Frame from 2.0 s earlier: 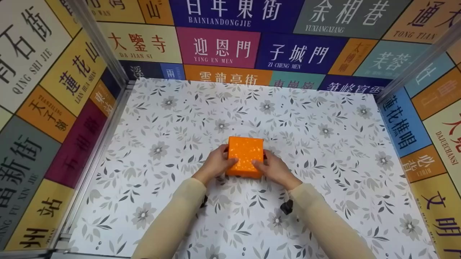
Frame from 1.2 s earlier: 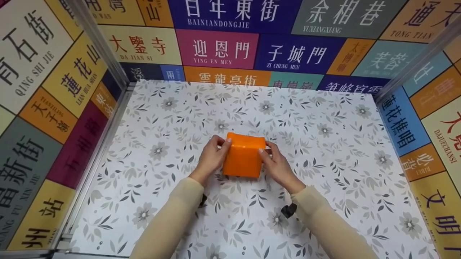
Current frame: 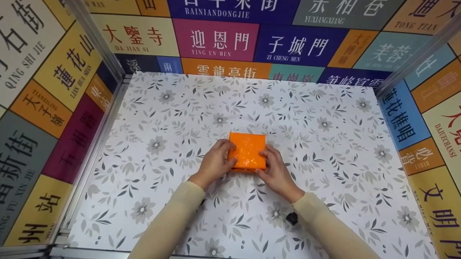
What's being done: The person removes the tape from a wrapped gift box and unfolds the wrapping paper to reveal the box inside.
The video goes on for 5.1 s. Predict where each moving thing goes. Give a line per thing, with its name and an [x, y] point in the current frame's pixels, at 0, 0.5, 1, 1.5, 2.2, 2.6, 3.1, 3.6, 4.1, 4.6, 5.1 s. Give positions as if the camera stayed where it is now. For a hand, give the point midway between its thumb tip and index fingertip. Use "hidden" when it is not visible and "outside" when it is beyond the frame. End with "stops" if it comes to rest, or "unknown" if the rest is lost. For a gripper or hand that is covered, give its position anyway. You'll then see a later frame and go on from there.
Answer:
right hand: [263, 159] [256, 156] [251, 160] [253, 157] [254, 167] [252, 180] [260, 172] [263, 139] [264, 141] [271, 150] [272, 159]

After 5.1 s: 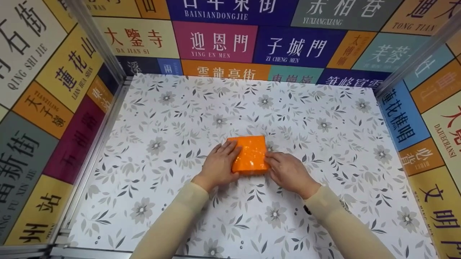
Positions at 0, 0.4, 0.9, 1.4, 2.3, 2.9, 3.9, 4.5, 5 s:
right hand: [270, 160] [267, 159] [254, 152] [255, 150] [260, 158] [263, 163] [262, 173] [266, 180] [273, 171]

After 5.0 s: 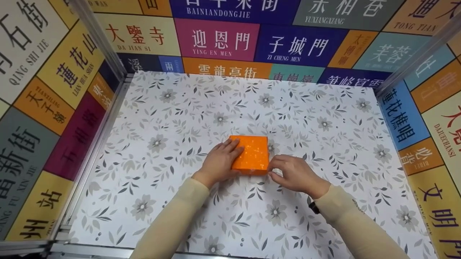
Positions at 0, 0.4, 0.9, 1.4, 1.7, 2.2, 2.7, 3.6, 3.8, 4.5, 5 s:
right hand: [274, 169] [270, 157] [267, 150] [267, 151] [267, 152] [268, 152] [267, 156] [264, 155] [260, 153] [255, 156] [256, 155]

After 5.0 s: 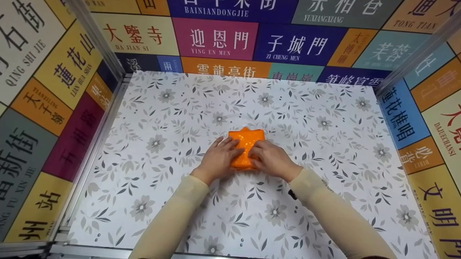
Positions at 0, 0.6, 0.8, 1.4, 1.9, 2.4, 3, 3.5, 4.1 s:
right hand: [255, 155] [256, 153] [254, 153] [253, 154] [261, 161] [262, 159] [262, 153] [264, 154] [266, 154]

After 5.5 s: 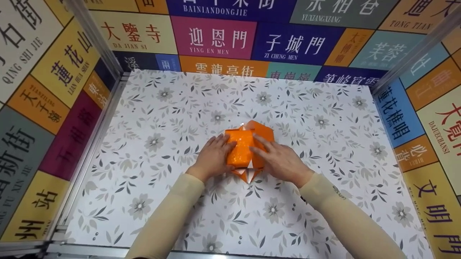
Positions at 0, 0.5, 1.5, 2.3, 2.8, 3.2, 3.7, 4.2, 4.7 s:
orange wrapping paper: [249, 150] [254, 150] [266, 153] stops
left hand: [240, 151] [241, 151] [239, 150] [248, 154] [251, 158] [253, 158] [252, 153] [253, 148] [251, 152]
right hand: [261, 151] [284, 144] [299, 157] [296, 157] [296, 165] stops

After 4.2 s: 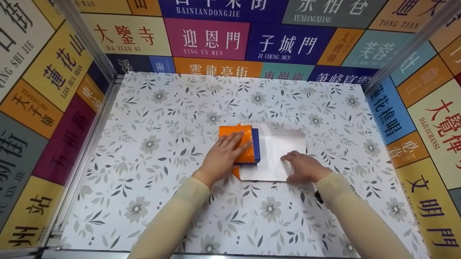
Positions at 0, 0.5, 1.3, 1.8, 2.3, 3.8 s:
left hand: [249, 148] [247, 151] [245, 144] [217, 139] [199, 144] [201, 143]
right hand: [290, 165] [289, 166] [288, 164] [287, 163] [287, 163] [288, 155]

